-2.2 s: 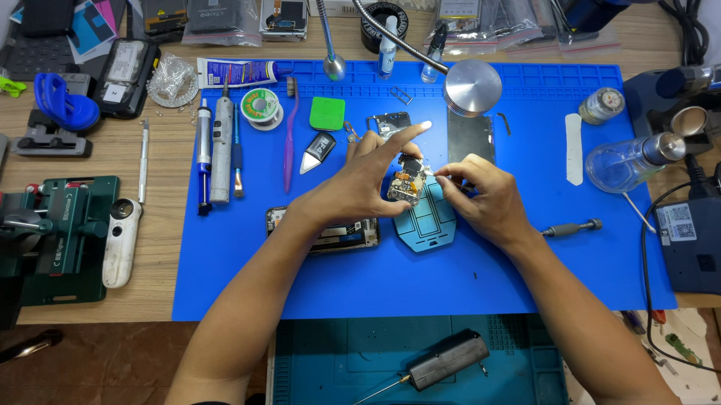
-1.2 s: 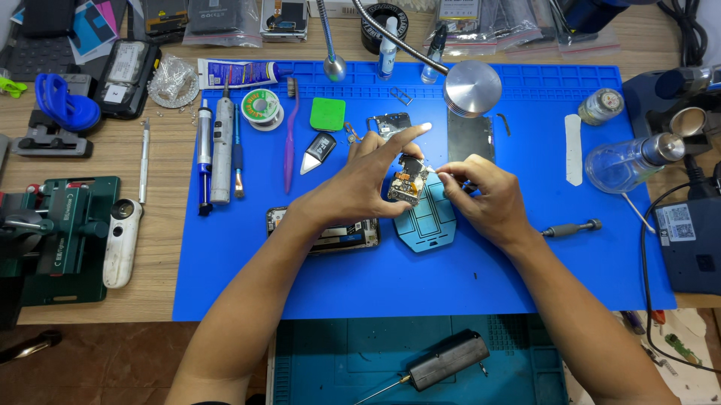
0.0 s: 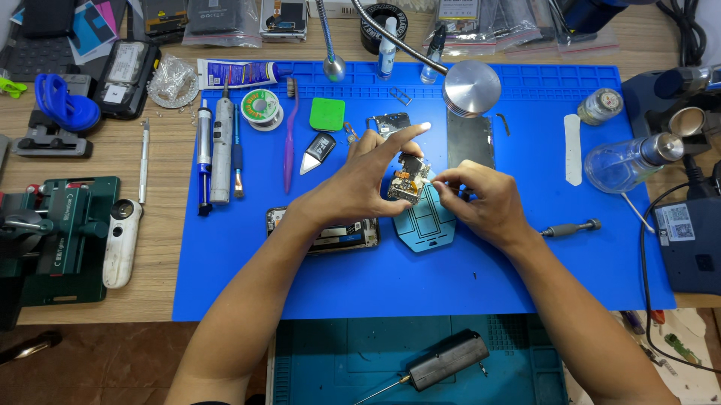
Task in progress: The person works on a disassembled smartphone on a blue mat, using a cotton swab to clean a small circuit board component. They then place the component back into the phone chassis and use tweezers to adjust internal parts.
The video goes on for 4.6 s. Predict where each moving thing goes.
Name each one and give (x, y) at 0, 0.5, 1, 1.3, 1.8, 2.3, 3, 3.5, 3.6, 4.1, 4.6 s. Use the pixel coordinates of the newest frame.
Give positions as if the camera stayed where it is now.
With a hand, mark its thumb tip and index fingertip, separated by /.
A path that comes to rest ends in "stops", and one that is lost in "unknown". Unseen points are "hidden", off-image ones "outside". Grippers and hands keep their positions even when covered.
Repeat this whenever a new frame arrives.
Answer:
right hand: (434, 182)/(436, 184) (434, 185)/(432, 186) (430, 189)/(430, 190) (428, 189)/(430, 191) (430, 187)/(430, 187) (447, 175)/(442, 175) (439, 176)/(438, 178) stops

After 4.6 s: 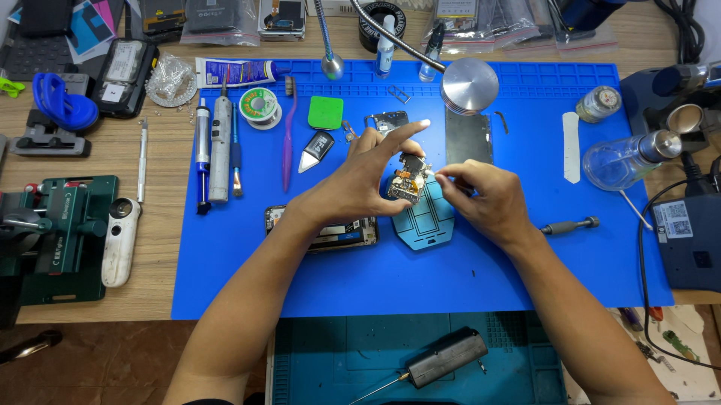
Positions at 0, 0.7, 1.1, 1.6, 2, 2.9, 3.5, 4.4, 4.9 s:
small circuit board: (408, 179) (406, 176) (406, 174) (406, 177) (409, 178) (408, 178) (410, 177) (423, 183) (422, 186)
white cotton swab: (434, 172) (427, 188) (427, 187) (426, 188) (432, 175) (438, 170) (536, 146) stops
left hand: (409, 209)/(426, 127) (406, 205)/(422, 121) (406, 205)/(419, 121) (408, 208)/(421, 122) (408, 209)/(423, 124) (407, 209)/(422, 125) (407, 207)/(423, 124) (385, 198)/(413, 128) (294, 266)/(279, 198)
right hand: (440, 174)/(440, 176) (428, 186)/(429, 189) (430, 185)/(431, 188) (430, 186)/(431, 188) (438, 175)/(439, 178) (440, 168)/(442, 172) (483, 149)/(481, 134) (444, 182)/(442, 161) (448, 177)/(442, 173)

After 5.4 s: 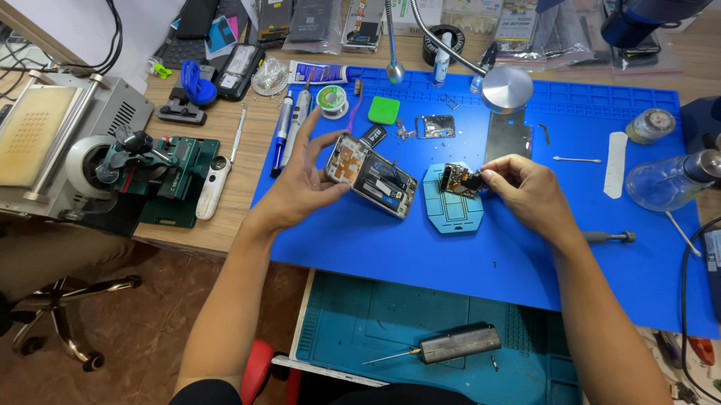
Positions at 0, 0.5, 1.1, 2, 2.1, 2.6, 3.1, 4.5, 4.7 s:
small circuit board: (462, 180) (469, 166) (449, 140) (443, 151) (443, 152) (442, 152) (439, 153) (436, 154) (430, 151)
open smartphone chassis: (371, 175) (382, 161) (415, 176) (423, 177) (424, 178) (423, 177) (423, 180) stops
left hand: (347, 191)/(316, 106) (360, 158)/(357, 132) (411, 146)/(429, 137) (413, 150)/(432, 136) (412, 151)/(432, 137) (415, 150)/(433, 139) (415, 154)/(432, 144) (421, 157)/(433, 148) (416, 152)/(425, 145)
right hand: (487, 173)/(484, 169) (497, 163)/(494, 160) (481, 141)/(481, 137) (470, 145)/(470, 143) (470, 145)/(470, 143) (467, 146)/(472, 143) (464, 149)/(468, 147) (453, 158)/(454, 146) (470, 139)/(456, 139)

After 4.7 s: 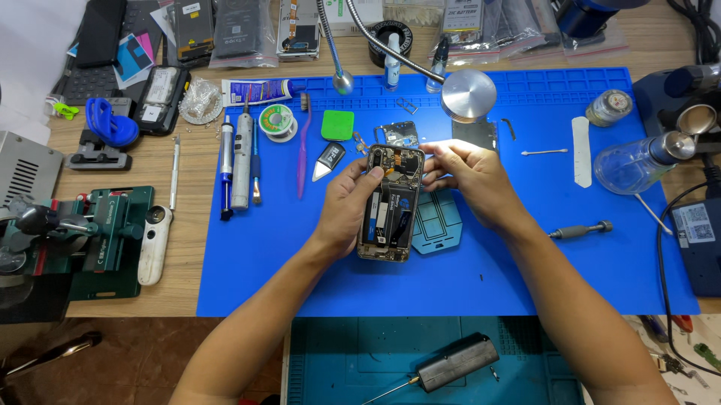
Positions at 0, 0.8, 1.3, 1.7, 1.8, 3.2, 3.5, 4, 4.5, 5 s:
small circuit board: (395, 165) (374, 161) (370, 168) (374, 174) stops
black rotary tool with metal rod: (456, 362) (456, 362) (456, 362) (456, 362) (456, 362) (466, 338) (461, 331) (458, 324) (470, 321) (470, 321)
white drawer with metal handle: hidden hidden hidden hidden hidden hidden hidden (161, 326) (161, 326) (173, 283)
left hand: (380, 171)/(389, 160) (357, 164)/(357, 143) (357, 164)/(358, 148) (360, 161)/(363, 152) (364, 161)/(365, 153) (359, 174)/(367, 170) (345, 228)/(352, 220) (297, 298)/(309, 309) (261, 321)/(266, 310) (188, 270)/(205, 274)
right hand: (436, 149)/(421, 149) (427, 169)/(426, 175) (448, 169)/(451, 171) (421, 177)/(418, 168) (422, 178)/(419, 168) (436, 360)/(440, 326) (437, 353)/(440, 315) (435, 350)/(434, 316) (408, 350)/(405, 335) outside/(375, 404)

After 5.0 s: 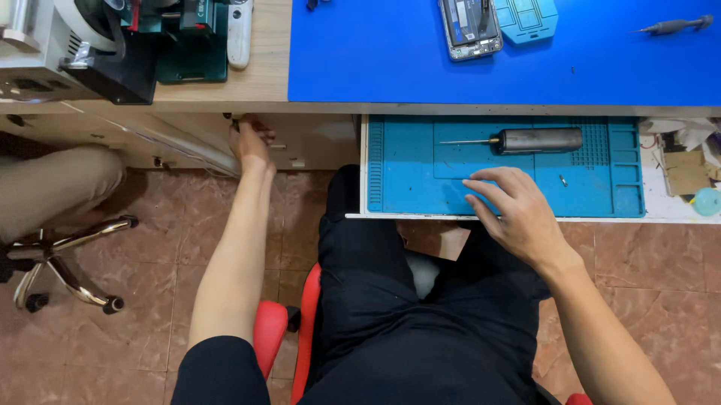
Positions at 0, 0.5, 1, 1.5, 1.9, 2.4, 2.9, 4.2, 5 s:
white drawer with metal handle: (234, 121) (223, 157) (217, 188) (216, 235) (221, 237) (221, 237) (221, 237) (213, 200) (297, 137)
metal tweezers: hidden hidden hidden hidden hidden hidden (210, 137) (370, 154) (623, 56)
left hand: (246, 115)/(261, 123) (321, 214)/(321, 193) (325, 210)/(309, 188) (327, 242)/(316, 256) (322, 238)/(312, 242) (210, 191)/(203, 179) (210, 194)/(191, 172) (270, 194)/(269, 180) (337, 156)/(330, 144)
right hand: (469, 195)/(465, 186) (439, 197)/(432, 187) (343, 208)/(339, 193) (331, 254)/(346, 251) (297, 223)/(302, 212) (226, 177)/(214, 153) (222, 159)/(221, 151) (380, 130)/(369, 124) (605, 54)/(615, 47)

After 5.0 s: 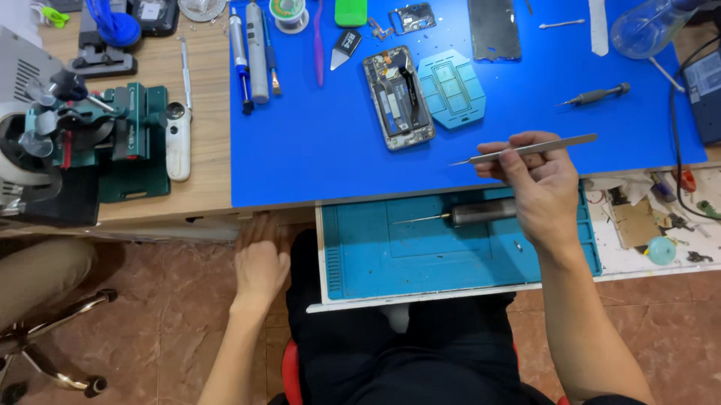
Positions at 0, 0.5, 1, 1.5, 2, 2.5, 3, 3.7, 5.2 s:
small circuit board: (389, 64) (389, 64) (389, 64) (389, 64) (389, 64) (389, 64) (391, 72) (402, 85) (403, 84)
open smartphone chassis: (398, 98) (398, 98) (398, 98) (398, 98) (398, 98) (397, 113) (403, 107) (413, 121) (414, 119)
light blue octagonal holder plate: (452, 89) (452, 89) (452, 89) (435, 113) (445, 95) (464, 102) (470, 98) stops
white drawer with metal handle: (242, 226) (219, 211) hidden hidden hidden hidden hidden hidden hidden
metal tweezers: (525, 150) (534, 78) (480, 42) (434, 71) (435, 73) (468, 81) (448, 108) (490, 92) (479, 93)
left hand: (285, 239)/(278, 226) (351, 145)/(364, 138) (356, 148)/(359, 127) (356, 140)/(360, 121) (366, 98)/(347, 76) (374, 68)/(375, 49) (399, 45)/(396, 48) (407, 61)/(414, 60) (404, 64)/(413, 50)
right hand: (508, 149)/(518, 140) (518, 71)/(521, 76) (453, 37)/(454, 43) (415, 85)/(414, 62) (423, 88)/(417, 64) (439, 117)/(446, 76) (422, 146)/(429, 106) (468, 81)/(463, 63) (461, 80)/(454, 69)

